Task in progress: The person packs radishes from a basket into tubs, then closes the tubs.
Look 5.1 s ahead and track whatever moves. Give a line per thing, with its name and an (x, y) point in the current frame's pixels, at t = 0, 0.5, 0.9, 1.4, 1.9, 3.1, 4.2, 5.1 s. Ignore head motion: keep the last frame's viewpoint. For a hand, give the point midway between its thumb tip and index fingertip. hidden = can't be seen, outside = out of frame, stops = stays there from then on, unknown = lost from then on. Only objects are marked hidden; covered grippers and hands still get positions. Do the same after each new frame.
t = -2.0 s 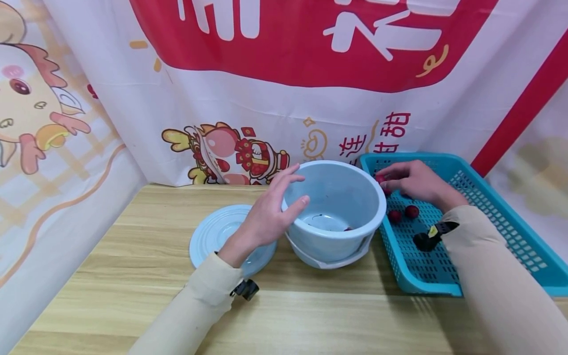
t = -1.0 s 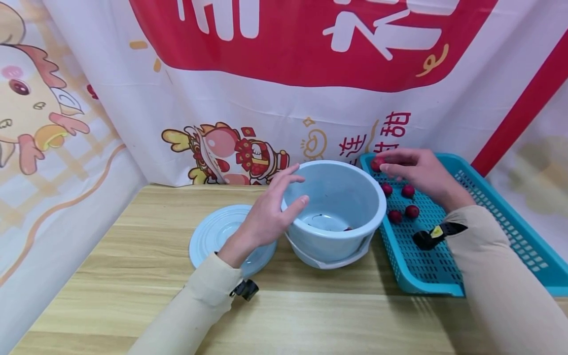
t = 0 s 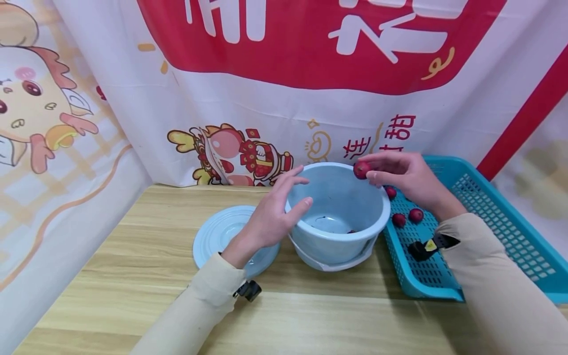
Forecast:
small red radish: (361, 170) (346, 181) (343, 186) (342, 189) (341, 192) hidden hidden hidden
right hand: (358, 168) (343, 179) (340, 184) (338, 188) (337, 191) (348, 182) (390, 163) (394, 182)

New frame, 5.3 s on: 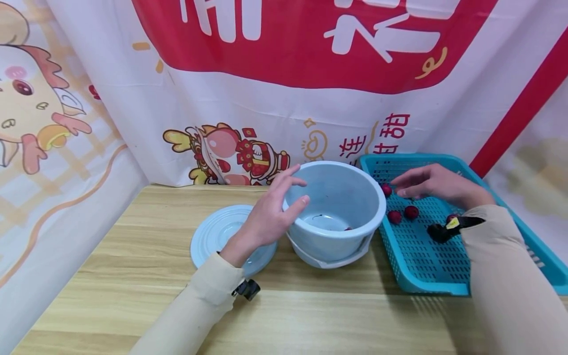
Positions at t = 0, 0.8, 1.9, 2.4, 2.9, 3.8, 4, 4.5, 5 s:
small red radish: (394, 217) (394, 217) (388, 191) (387, 179) (383, 176) (370, 168) (371, 165) (355, 170) (346, 180)
right hand: (389, 187) (389, 212) (381, 189) (381, 175) (376, 173) (366, 166) (367, 162) (352, 168) (342, 178)

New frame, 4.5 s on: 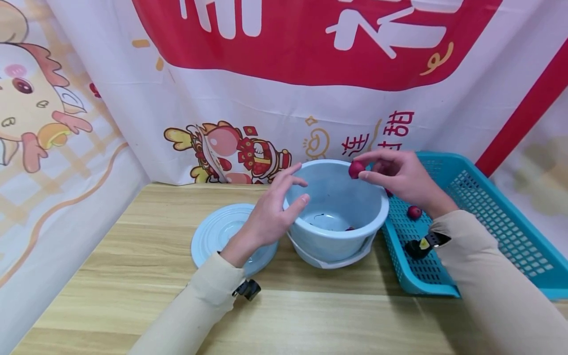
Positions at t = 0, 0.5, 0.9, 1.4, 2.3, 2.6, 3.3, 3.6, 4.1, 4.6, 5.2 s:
small red radish: (357, 170) (347, 179) (346, 181) (345, 183) hidden hidden hidden hidden hidden hidden hidden
right hand: (354, 167) (344, 177) (342, 179) (342, 179) (353, 177) (373, 168) (397, 158) (399, 162) (401, 169) (410, 183) (410, 200)

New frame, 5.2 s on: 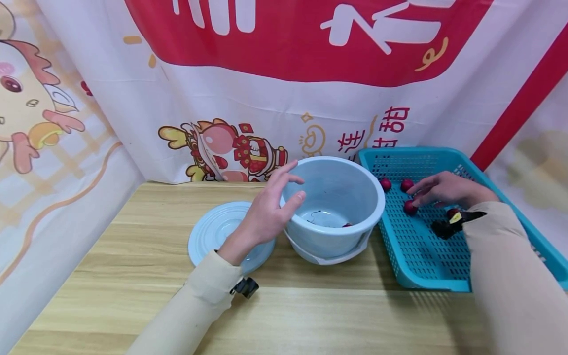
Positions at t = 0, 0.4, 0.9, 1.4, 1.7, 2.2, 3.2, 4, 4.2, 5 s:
small red radish: (410, 207) (409, 206) (405, 198) (399, 182) (395, 170) (392, 162) (368, 162) (347, 174) (343, 178) (336, 185)
right hand: (406, 196) (404, 202) (399, 195) (392, 179) (389, 169) (388, 159) (366, 158) (346, 171) (342, 176) (334, 184)

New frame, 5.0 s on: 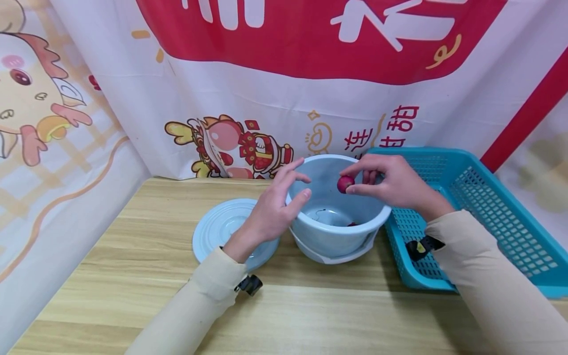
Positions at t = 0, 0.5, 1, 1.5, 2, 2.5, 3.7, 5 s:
small red radish: (345, 183) (341, 197) hidden hidden hidden hidden hidden hidden
right hand: (340, 183) (340, 183) (348, 174) (381, 146) (392, 138) (406, 160) (407, 188) (404, 194)

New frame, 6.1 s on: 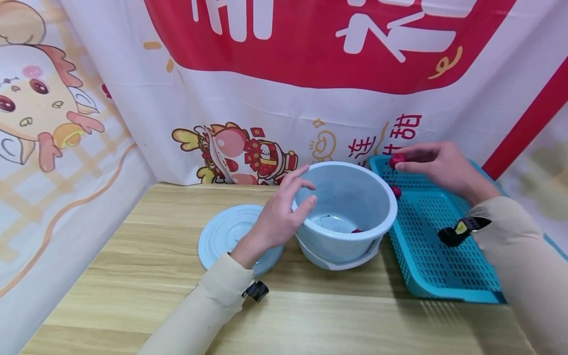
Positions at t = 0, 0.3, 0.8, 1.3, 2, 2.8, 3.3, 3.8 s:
small red radish: (397, 161) (386, 151) (355, 163) (346, 175) (344, 180) (344, 184) (339, 221) (339, 221)
right hand: (390, 159) (381, 149) (348, 161) (340, 174) (339, 180) (336, 185) (339, 180) (365, 160)

